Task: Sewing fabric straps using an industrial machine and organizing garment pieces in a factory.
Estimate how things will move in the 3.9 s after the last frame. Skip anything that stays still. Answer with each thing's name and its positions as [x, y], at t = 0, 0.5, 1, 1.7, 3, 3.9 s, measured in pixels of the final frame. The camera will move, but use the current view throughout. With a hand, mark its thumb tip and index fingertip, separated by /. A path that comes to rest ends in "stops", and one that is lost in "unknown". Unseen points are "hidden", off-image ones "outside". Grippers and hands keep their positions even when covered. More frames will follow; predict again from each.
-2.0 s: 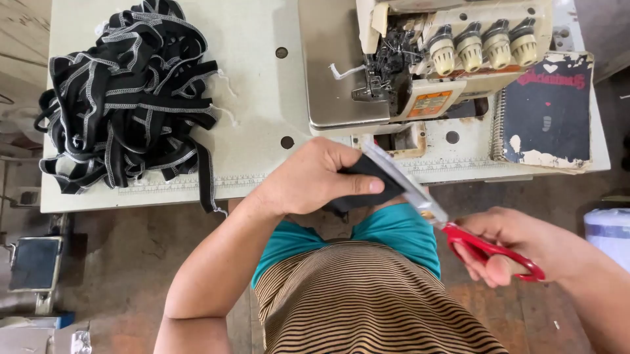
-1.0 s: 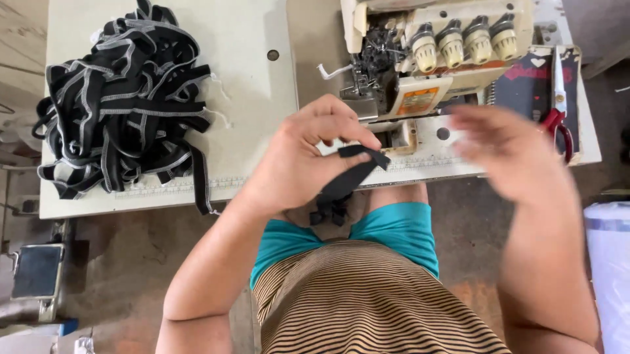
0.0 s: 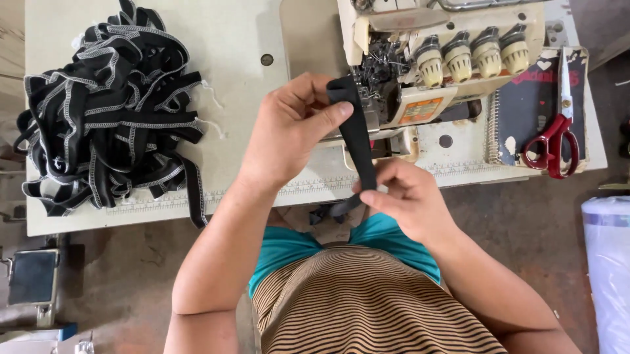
long plain black fabric strip: [360, 152] [356, 156] [354, 159] [354, 160] [370, 166] [368, 167]
left hand: [349, 108]/[351, 99] [340, 106]/[336, 104] [347, 121]/[338, 112] [345, 135]/[338, 117] [369, 115]/[353, 99] [356, 130]/[361, 125]
right hand: [365, 196]/[376, 194] [367, 202]/[370, 200] [539, 100]/[535, 101] unknown

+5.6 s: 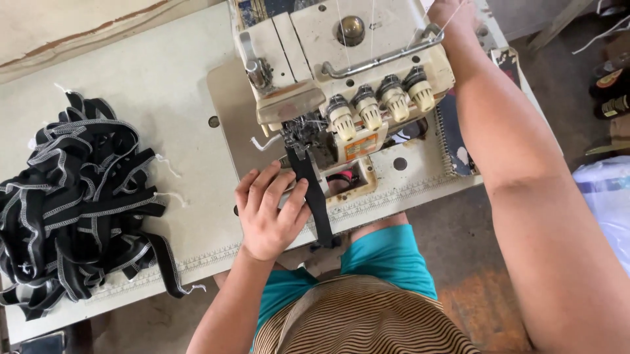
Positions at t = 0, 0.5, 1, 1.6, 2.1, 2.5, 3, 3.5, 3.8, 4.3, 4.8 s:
long plain black fabric strip: [316, 200] [315, 189] [311, 201] [325, 210] [332, 219] [334, 229] [332, 226] [321, 215] [330, 227] [323, 220] [327, 227]
left hand: [302, 189]/[306, 180] [307, 186]/[309, 176] [295, 191]/[305, 185] [306, 187]/[310, 184] [304, 185]/[311, 184] [302, 177]/[309, 179] [298, 178]/[307, 180] [300, 184]/[309, 180] [299, 186]/[307, 183] stops

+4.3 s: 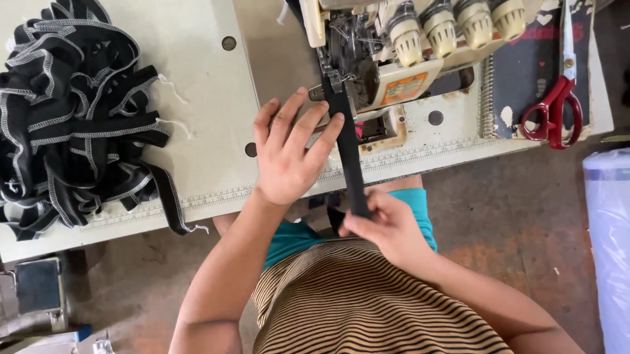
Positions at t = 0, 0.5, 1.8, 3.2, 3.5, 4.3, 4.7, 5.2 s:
right hand: [342, 221]/[358, 222] [348, 240]/[359, 236] [349, 235]/[362, 233] [348, 240]/[361, 234] [354, 236]/[365, 232] [347, 238]/[356, 230] [343, 215]/[352, 209] [346, 220]/[358, 219]

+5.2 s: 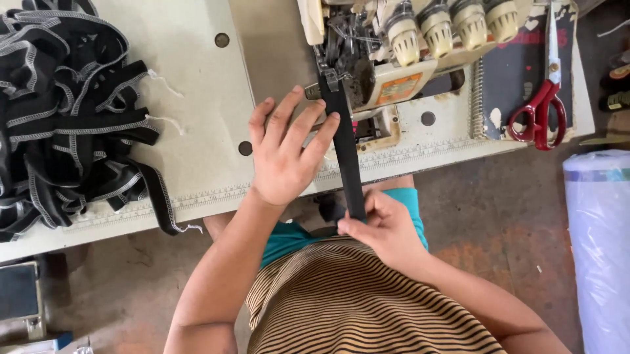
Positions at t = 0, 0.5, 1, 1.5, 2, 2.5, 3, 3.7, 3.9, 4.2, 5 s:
right hand: [342, 221]/[354, 220] [341, 220]/[354, 216] [346, 239]/[359, 237] [340, 224]/[354, 221] [343, 229]/[358, 227] [344, 232]/[354, 227] [335, 211]/[347, 210] [343, 232]/[358, 228] [340, 216]/[353, 213] [341, 222]/[354, 219] [335, 220]/[350, 217]

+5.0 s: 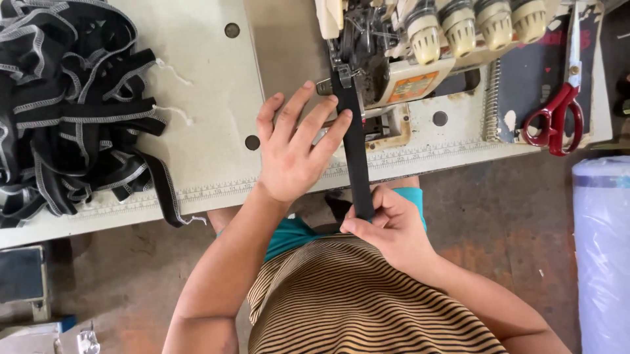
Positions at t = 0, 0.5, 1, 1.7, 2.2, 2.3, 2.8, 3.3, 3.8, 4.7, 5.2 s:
right hand: [341, 218]/[356, 215] [344, 222]/[360, 219] [341, 217]/[357, 215] [347, 225]/[361, 221] [346, 217]/[363, 217] [343, 212]/[360, 213] [342, 211]/[356, 211] [339, 208]/[358, 211] [349, 221]/[365, 222] [351, 228]/[369, 229] [346, 218]/[362, 219]

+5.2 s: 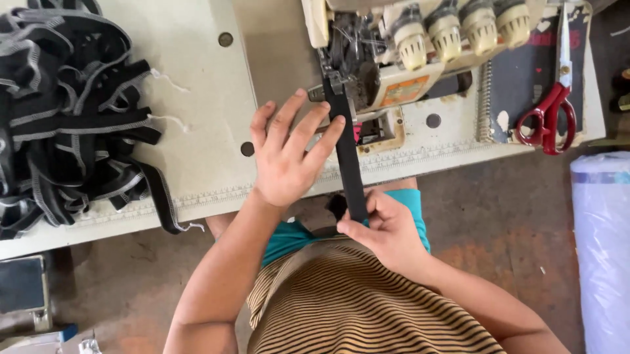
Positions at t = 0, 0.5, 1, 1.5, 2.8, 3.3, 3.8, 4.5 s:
right hand: [343, 223]/[359, 224] [347, 240]/[363, 236] [342, 229]/[352, 225] [341, 223]/[353, 223] [342, 227]/[357, 228] [350, 240]/[365, 240] [344, 226]/[363, 228] [339, 221]/[353, 223]

